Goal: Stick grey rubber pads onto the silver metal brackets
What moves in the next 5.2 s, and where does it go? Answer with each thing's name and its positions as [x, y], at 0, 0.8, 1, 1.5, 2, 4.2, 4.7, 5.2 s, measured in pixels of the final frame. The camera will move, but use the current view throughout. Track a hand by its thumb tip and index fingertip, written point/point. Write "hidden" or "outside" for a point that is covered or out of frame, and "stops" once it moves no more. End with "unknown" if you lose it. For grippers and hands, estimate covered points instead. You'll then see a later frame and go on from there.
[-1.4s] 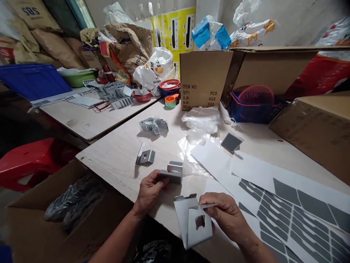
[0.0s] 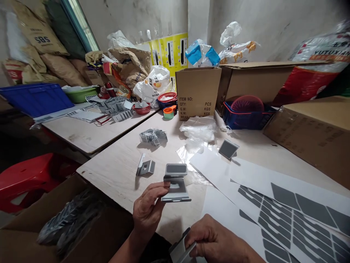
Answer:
silver metal bracket with grey pads: [176, 183] [178, 179] [178, 179] [172, 175] [161, 191] [220, 174] [256, 154] [251, 151]
left hand: [167, 198]/[168, 192] [167, 178]/[167, 181] [167, 177]/[167, 182] [164, 178]/[164, 181] [160, 184]/[157, 187] [215, 167]/[212, 168] [254, 148]/[250, 151] [252, 155]/[247, 146]
right hand: [192, 257]/[186, 259] [191, 256]/[185, 256] [190, 257]/[183, 251] [191, 255]/[187, 255] [192, 255]/[185, 254] unknown

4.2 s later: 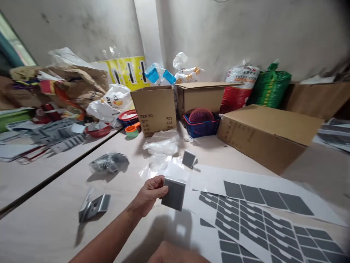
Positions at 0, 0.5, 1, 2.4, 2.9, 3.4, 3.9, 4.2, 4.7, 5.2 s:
silver metal bracket with grey pads: [174, 194] [210, 162] [206, 159] [205, 162] stops
silver metal bracket with grey pads: [94, 207] [94, 207] [94, 207] [87, 218] outside outside outside outside outside outside
left hand: [169, 188]/[168, 188] [208, 156]/[207, 159] [208, 163]/[204, 155] [79, 221]/[84, 201] outside/[88, 240] [53, 252]/[100, 246] outside/[90, 259] outside/[88, 261] [50, 260]/[76, 242] outside/[74, 236]

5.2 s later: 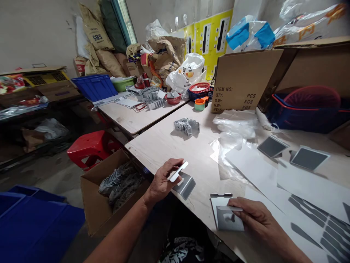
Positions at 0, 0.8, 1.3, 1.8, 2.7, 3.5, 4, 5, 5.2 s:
bare silver metal bracket: [227, 214] [227, 213] [227, 213] [227, 213] [249, 197] [230, 196] [229, 197] [243, 203] [247, 208]
silver metal bracket with grey pads: [182, 180] [175, 171] [175, 162] [174, 156] [171, 146] stops
sheet of notched grey pads: [305, 213] [305, 213] [305, 213] [305, 213] [305, 213] [305, 213] [334, 234] [268, 188] [268, 186]
left hand: [181, 177]/[183, 160] [174, 166]/[175, 158] [175, 159]/[171, 151] unknown
right hand: [238, 212]/[229, 208] [237, 210]/[231, 213] [236, 210]/[231, 214] [234, 208]/[230, 213] [277, 209]/[255, 193] [281, 216]/[271, 199] [267, 202]/[260, 198] [248, 203]/[242, 191] [277, 202]/[265, 191]

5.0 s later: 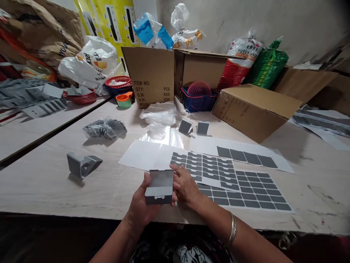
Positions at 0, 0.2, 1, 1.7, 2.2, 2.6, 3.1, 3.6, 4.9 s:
bare silver metal bracket: [160, 187] [164, 189] [179, 196] [167, 188] [156, 171] [153, 168] [162, 170] [162, 170] [155, 169]
left hand: [149, 173]/[173, 175] [153, 174]/[178, 179] [172, 178]/[184, 186] [169, 181]/[174, 179] [157, 167]/[167, 160] [150, 163]/[161, 157] [161, 166]/[170, 161] [161, 164]/[171, 162] [153, 164]/[157, 160]
right hand: [171, 182]/[166, 175] [184, 171]/[178, 167] [193, 191]/[185, 189] [216, 172]/[211, 172] [204, 182]/[196, 176] [209, 183]/[202, 179] [220, 156]/[219, 151] [205, 154]/[207, 150] [178, 163]/[173, 160]

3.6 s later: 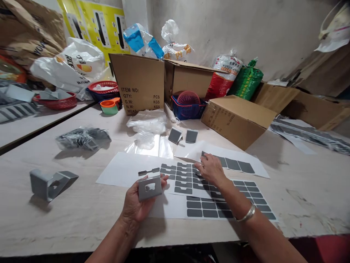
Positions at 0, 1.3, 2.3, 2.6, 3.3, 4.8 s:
bare silver metal bracket: [149, 185] [141, 185] [142, 185] [141, 185] [143, 186] [176, 238]
left hand: [148, 179]/[160, 176] [139, 179]/[144, 174] [139, 180]/[144, 175] [139, 179]/[144, 175] [140, 179]/[145, 175] [175, 214]/[189, 216]
right hand: [195, 164]/[197, 159] [167, 175]/[162, 173] [168, 175]/[163, 172] [168, 175]/[164, 174] [167, 174]/[165, 174] [195, 205]/[195, 208]

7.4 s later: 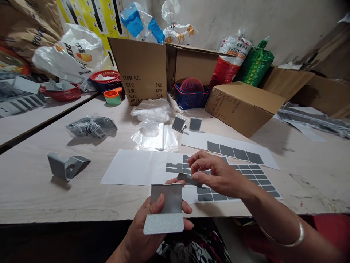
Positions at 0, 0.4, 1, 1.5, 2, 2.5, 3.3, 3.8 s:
bare silver metal bracket: [165, 209] [167, 211] [174, 215] [184, 222] [184, 219] [185, 220] [188, 220] [189, 221]
notched grey rubber pad: [189, 180] [188, 180] [199, 175] [183, 199] stops
left hand: [164, 193]/[177, 181] [166, 190]/[185, 182] [165, 190]/[186, 189] [176, 191]/[192, 194] [174, 194]/[185, 194] [177, 200]/[185, 193] [182, 198]/[187, 197] [181, 198]/[188, 195]
right hand: [195, 175]/[194, 179] [193, 181]/[194, 185] [200, 175]/[204, 181] [193, 201]/[195, 207] [191, 200]/[192, 207] stops

